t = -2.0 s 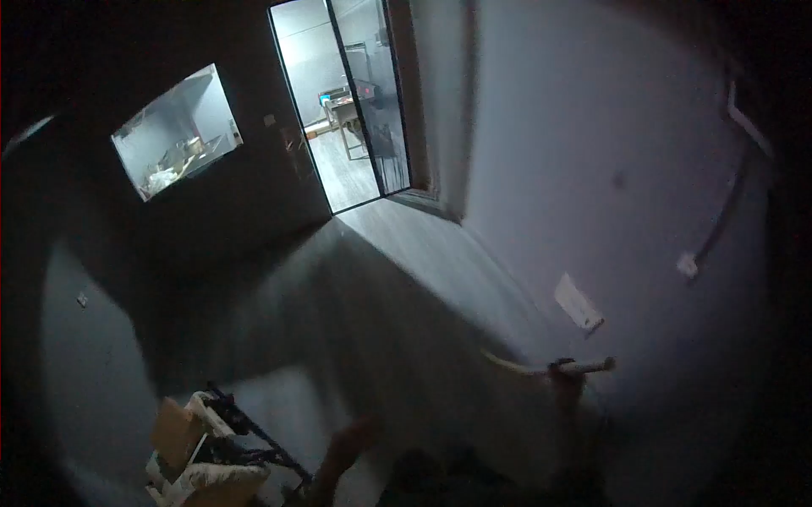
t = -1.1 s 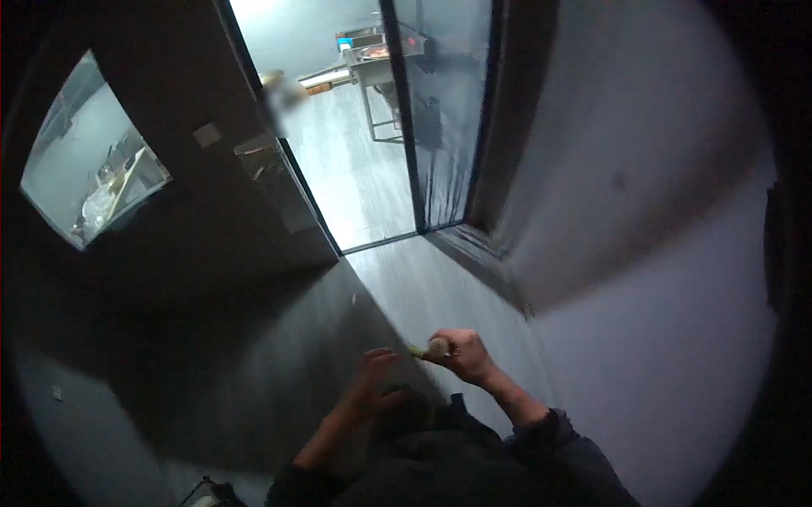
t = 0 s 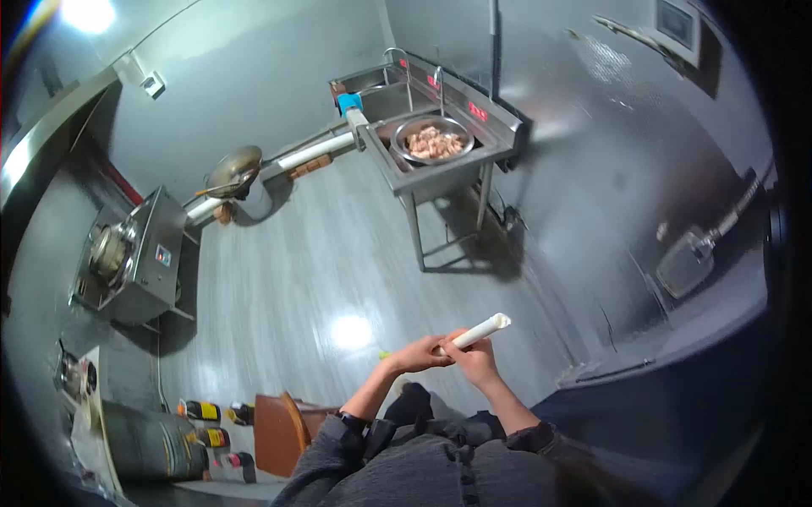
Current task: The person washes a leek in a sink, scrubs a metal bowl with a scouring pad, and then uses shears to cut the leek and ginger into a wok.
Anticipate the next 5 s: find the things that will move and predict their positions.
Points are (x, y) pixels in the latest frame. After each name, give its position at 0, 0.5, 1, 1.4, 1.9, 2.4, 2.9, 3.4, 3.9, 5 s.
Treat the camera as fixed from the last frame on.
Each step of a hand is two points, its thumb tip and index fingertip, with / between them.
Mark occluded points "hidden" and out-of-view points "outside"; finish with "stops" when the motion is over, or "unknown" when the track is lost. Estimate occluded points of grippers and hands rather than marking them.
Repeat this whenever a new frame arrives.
long white and green leek: (447, 346) (322, 169) (318, 103) (369, 76) (400, 70) (397, 74) (394, 78) (396, 71) (399, 78) (395, 71)
left hand: (455, 360)/(459, 349) (324, 181)/(321, 188) (314, 103)/(311, 108) (366, 75)/(363, 80) (385, 43)/(387, 47) (401, 53)/(402, 55) (402, 68)/(406, 67) (407, 66)/(407, 66) (400, 69)/(406, 73) (395, 77)/(394, 81)
right hand: (447, 342)/(449, 345) (355, 133)/(350, 138) (380, 88)/(378, 94) (386, 79)/(388, 82) (400, 68)/(399, 72) (391, 78)/(393, 80) (392, 77)/(391, 79) (396, 70)/(399, 71) (405, 79)/(409, 84) (406, 61)/(399, 64)

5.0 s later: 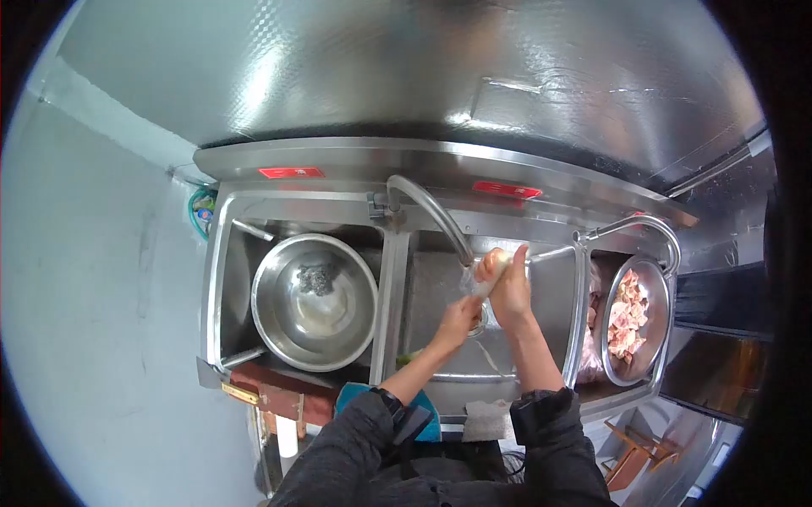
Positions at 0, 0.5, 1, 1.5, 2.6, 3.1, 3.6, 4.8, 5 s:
long white and green leek: (477, 292) (528, 269) (562, 287) (568, 292) (561, 280) (448, 295) (487, 333) (511, 327) (516, 341)
steel wool scouring pad: (316, 279) (316, 279) (316, 279) (316, 279) (316, 279) (316, 279) (316, 279) (294, 208) (337, 177)
left hand: (479, 298)/(482, 308) (481, 287)/(463, 282) (435, 244)/(463, 244) (494, 308)/(474, 313) (497, 315)/(495, 317) (431, 369)/(431, 371) (342, 332)/(329, 313) (289, 224)/(282, 198) (325, 194)/(320, 164)
right hand: (516, 245)/(490, 271) (615, 232)/(603, 259) (669, 275)/(654, 296) (671, 277)/(659, 295) (652, 270)/(645, 288) (429, 306)/(433, 317) (495, 272)/(496, 293) (504, 298)/(512, 312) (506, 312)/(513, 326)

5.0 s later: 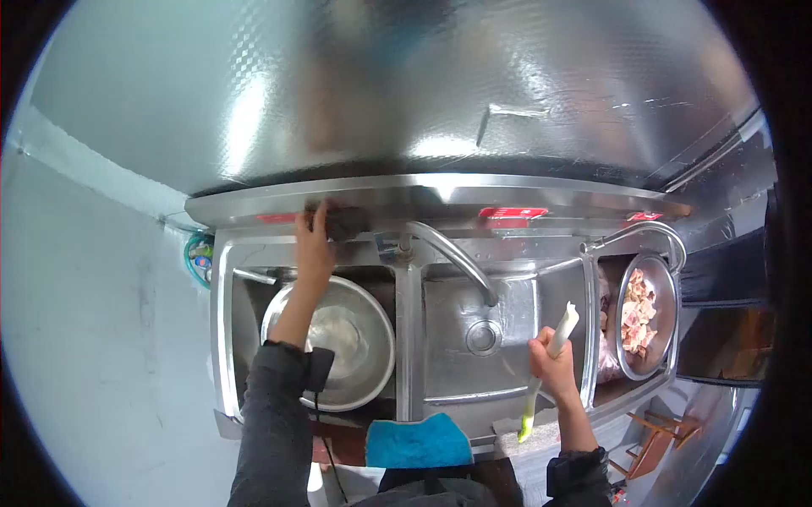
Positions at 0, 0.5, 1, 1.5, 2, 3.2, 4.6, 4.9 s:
long white and green leek: (543, 368) (560, 374) (540, 360) (488, 352) (490, 345) (478, 339) (583, 279) (575, 275)
steel wool scouring pad: (343, 222) (340, 249) (426, 369) (384, 397) (347, 375) (353, 343) stops
left hand: (331, 240)/(324, 210) (339, 265)/(321, 250) (414, 382)/(407, 362) (376, 415)/(365, 400) (344, 392)/(330, 379) (488, 308)/(486, 300) (507, 320)/(510, 318) (486, 316)/(484, 321)
right hand: (531, 341)/(539, 354) (547, 347)/(554, 361) (530, 318)/(519, 324) (468, 303)/(478, 323) (506, 301)/(496, 325) (472, 310)/(469, 301) (684, 276)/(673, 297) (641, 268)/(633, 271)

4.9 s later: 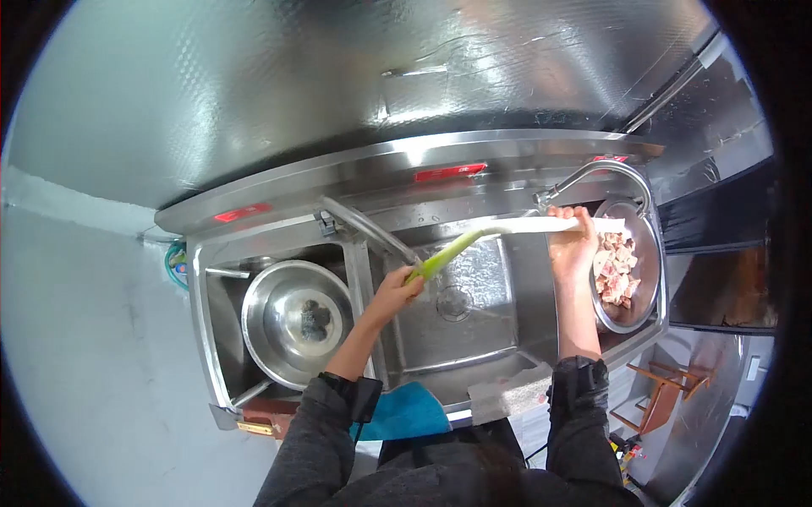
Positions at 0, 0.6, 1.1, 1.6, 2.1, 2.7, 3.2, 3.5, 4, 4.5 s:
long white and green leek: (510, 226) (509, 237) (503, 225) (487, 192) (499, 206) (498, 204) (487, 204) (471, 237) (494, 228) (515, 220)
left hand: (423, 278)/(424, 283) (423, 277)/(436, 268) (427, 278)/(429, 290) (421, 262)/(431, 278) (410, 263)/(417, 280) (413, 262)/(428, 271) (408, 273)/(421, 294) (430, 313)/(428, 320) (418, 271)/(428, 289) (423, 277)/(423, 269)
right hand: (587, 211)/(579, 214) (433, 264)/(423, 265) (452, 247)/(432, 256) (432, 250)/(419, 257) (417, 266)/(423, 252) (423, 267)/(426, 258) (422, 267)/(424, 257) (454, 247)/(455, 258) (474, 235)/(480, 229) (482, 234)/(494, 227)

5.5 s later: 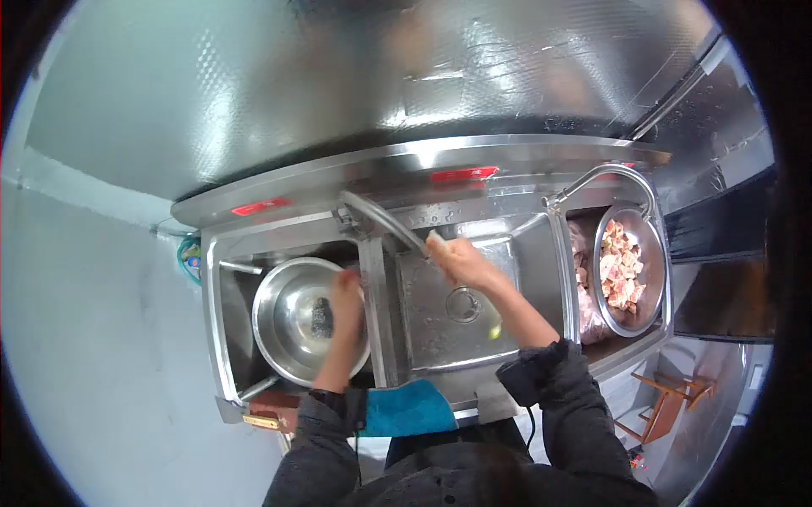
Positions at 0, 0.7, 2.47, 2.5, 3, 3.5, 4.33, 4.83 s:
long white and green leek: (459, 269) (507, 277) (625, 495) (626, 496) outside hidden hidden hidden
left hand: (355, 277)/(355, 272) (342, 223)/(344, 222) (625, 498)/(626, 490) (625, 498)/(626, 490) outside unknown
right hand: (427, 243)/(437, 271) (515, 254)/(521, 271) outside outside outside outside unknown

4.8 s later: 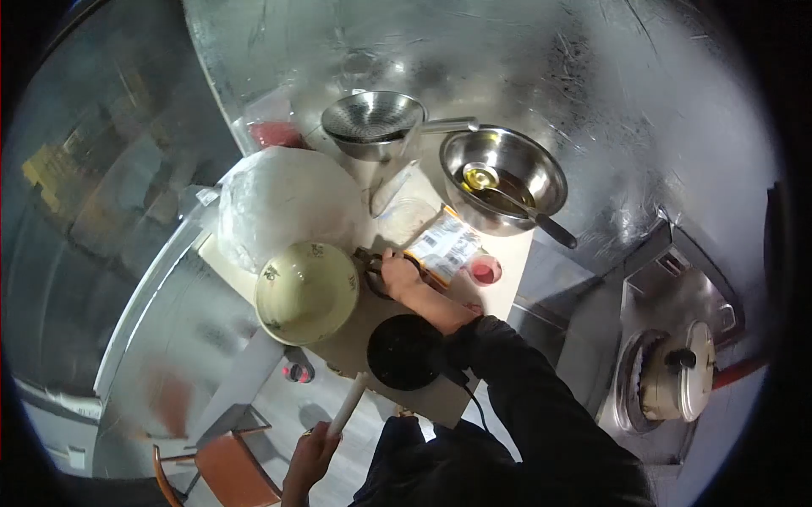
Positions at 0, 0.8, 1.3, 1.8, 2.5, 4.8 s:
long white and green leek: (336, 425) (542, 505) hidden hidden hidden hidden
large black shears: (391, 266) outside hidden hidden hidden hidden
left hand: (337, 434)/(333, 434) outside unknown
right hand: (387, 274)/(390, 252) outside unknown

